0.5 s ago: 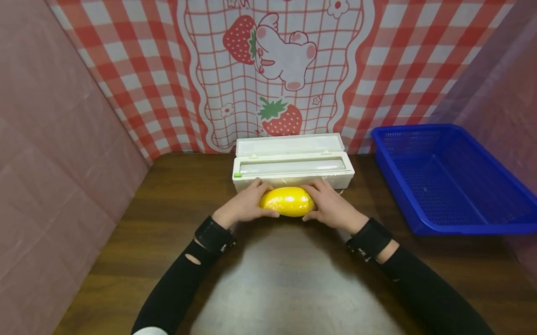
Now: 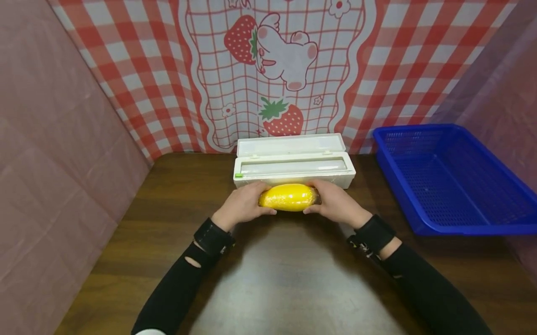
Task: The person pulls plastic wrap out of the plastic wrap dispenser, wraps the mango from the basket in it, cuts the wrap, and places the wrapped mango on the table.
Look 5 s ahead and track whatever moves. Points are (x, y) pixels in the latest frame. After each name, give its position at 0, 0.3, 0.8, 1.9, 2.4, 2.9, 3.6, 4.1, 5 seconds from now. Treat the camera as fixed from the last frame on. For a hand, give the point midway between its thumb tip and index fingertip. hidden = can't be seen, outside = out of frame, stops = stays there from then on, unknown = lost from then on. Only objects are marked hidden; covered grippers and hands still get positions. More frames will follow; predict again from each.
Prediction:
yellow mango: (288, 197) (287, 194) (285, 196) (286, 208) stops
clear plastic wrap sheet: (289, 194) (288, 191) (284, 194) (309, 194) stops
left hand: (279, 201) (279, 199) (279, 200) (253, 176) (248, 179) (250, 177) stops
right hand: (308, 197) (305, 195) (305, 195) (268, 181) (238, 187) (243, 191) (256, 190) (261, 189) (264, 190)

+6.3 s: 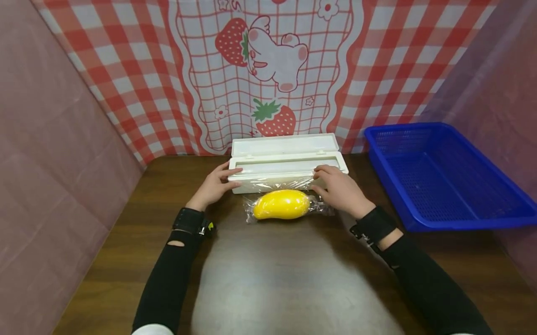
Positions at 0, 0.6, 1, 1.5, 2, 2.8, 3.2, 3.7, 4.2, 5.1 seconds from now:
yellow mango: (282, 205) (282, 205) (282, 205) (282, 205) (282, 205) (282, 205) (282, 205) (280, 215) stops
clear plastic wrap sheet: (287, 195) (287, 195) (287, 195) (286, 195) (286, 194) (287, 198) (287, 205) (287, 215) (285, 221) (284, 220)
left hand: (247, 175) (247, 175) (247, 175) (245, 180) (248, 181) (248, 183) (244, 195) (248, 224) (257, 228) (261, 222)
right hand: (316, 183) (336, 180) (335, 174) (334, 175) (334, 174) (337, 180) (338, 191) (337, 216) (322, 221) (317, 214)

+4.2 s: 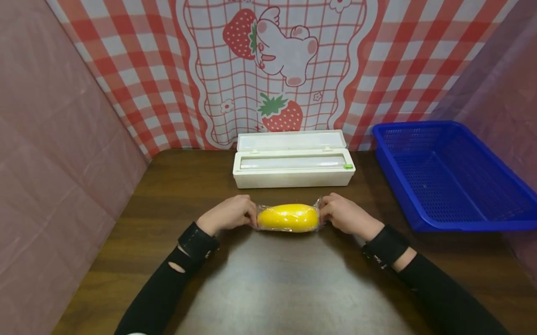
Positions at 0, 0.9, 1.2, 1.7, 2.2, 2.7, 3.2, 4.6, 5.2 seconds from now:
left hand: (262, 224) (266, 219) (274, 223) (286, 225) (287, 223) (293, 220) (296, 222) (287, 216) unknown
right hand: (327, 219) (323, 212) (312, 215) (300, 222) (294, 224) (299, 222) (305, 222) (304, 214) unknown

